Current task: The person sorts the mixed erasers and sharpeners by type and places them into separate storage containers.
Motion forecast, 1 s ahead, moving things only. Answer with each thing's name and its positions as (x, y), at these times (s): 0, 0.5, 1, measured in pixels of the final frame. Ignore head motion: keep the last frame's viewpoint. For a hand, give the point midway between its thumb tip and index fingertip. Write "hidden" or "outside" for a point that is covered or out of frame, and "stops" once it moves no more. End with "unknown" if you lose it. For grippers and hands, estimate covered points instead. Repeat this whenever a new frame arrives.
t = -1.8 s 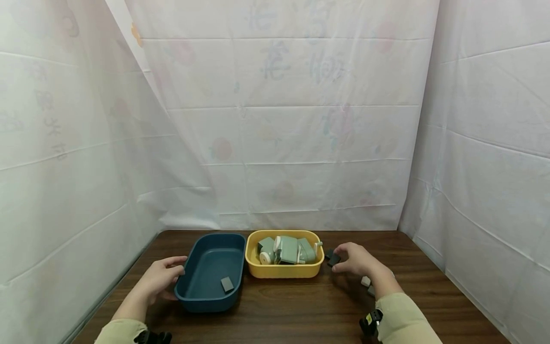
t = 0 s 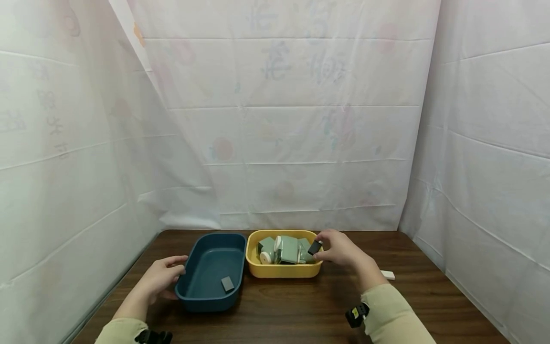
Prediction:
black eraser: (315, 247) (307, 244) (298, 241)
right hand: (307, 252) (300, 248) (291, 245)

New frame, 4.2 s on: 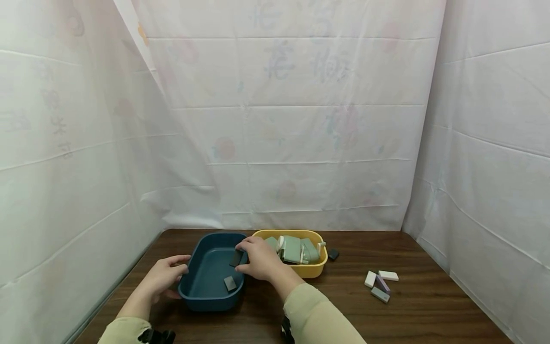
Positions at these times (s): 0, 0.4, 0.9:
black eraser: (236, 258) (235, 265) (238, 273)

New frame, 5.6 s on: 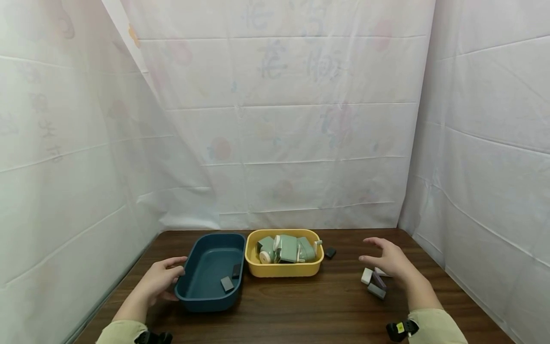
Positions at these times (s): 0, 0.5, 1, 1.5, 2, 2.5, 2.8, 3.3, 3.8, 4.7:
right hand: (355, 251) (363, 262) (367, 268) (370, 273) (370, 276) (370, 280) (371, 281) (371, 281) (372, 280) (368, 275)

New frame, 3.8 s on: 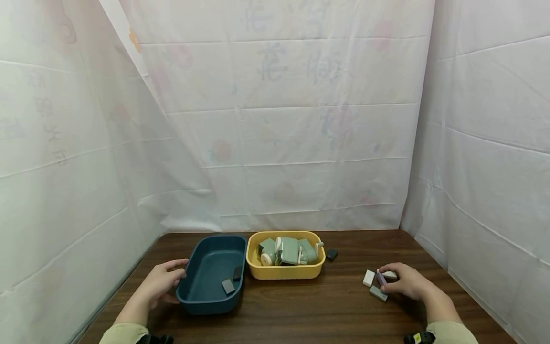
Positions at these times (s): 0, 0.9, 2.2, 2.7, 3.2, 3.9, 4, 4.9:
purple eraser: (381, 278) (377, 274) (362, 261) (354, 256) (347, 252) (332, 247) (330, 247) (314, 239)
right hand: (374, 282) (370, 277) (354, 264) (346, 258) (339, 253) (325, 249) (323, 249) (306, 241)

